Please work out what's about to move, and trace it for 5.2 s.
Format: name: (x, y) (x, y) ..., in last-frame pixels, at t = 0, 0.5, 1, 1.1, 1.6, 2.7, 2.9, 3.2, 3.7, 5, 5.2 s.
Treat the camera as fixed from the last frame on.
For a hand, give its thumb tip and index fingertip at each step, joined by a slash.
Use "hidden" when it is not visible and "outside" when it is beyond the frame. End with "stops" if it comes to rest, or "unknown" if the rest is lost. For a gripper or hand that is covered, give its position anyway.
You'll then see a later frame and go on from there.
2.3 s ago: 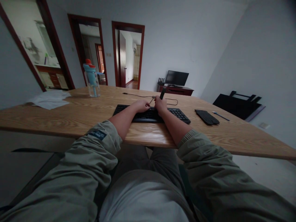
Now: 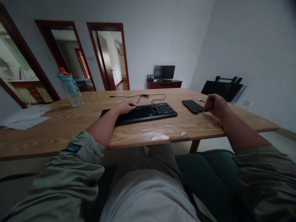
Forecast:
black keycap puller tool: (209, 103) (208, 103) (217, 95) (215, 96) (207, 108) stops
right hand: (207, 97)/(212, 100) (203, 99)/(207, 101) (206, 98)/(208, 99) (207, 100)/(208, 100) (203, 111)/(202, 109) stops

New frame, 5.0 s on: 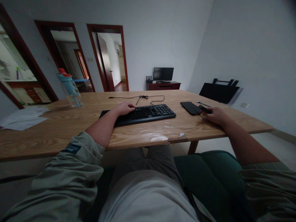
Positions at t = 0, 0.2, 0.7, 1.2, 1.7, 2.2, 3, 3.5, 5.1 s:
black keycap puller tool: (205, 109) (205, 109) (206, 109) (188, 76) (148, 97) (150, 96) (149, 96) (148, 97) hidden
left hand: (134, 109)/(135, 109) (134, 109)/(135, 109) (134, 109)/(135, 109) (114, 107)/(113, 108) (119, 108)/(119, 109) (139, 109)/(140, 109) (137, 111)/(139, 111) (138, 111)/(139, 109) (136, 111)/(138, 112)
right hand: (201, 113)/(201, 111) (201, 113)/(200, 111) (203, 113)/(201, 111) (176, 80)/(173, 82) (140, 97)/(143, 104) (141, 96)/(144, 104) (140, 97)/(144, 106) (141, 101)/(144, 105) unknown

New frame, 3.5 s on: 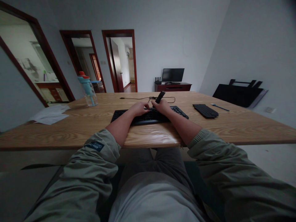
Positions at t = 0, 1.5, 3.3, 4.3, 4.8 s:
black keycap puller tool: (159, 98) hidden (173, 91) (172, 93) (161, 105)
left hand: (149, 111)/(149, 110) (147, 112)/(149, 113) (141, 110)/(144, 110) stops

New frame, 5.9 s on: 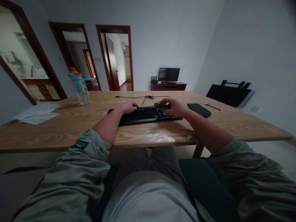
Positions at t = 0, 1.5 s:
black keycap puller tool: (162, 106) (217, 111)
right hand: (163, 110)/(161, 106) (214, 117)/(213, 115)

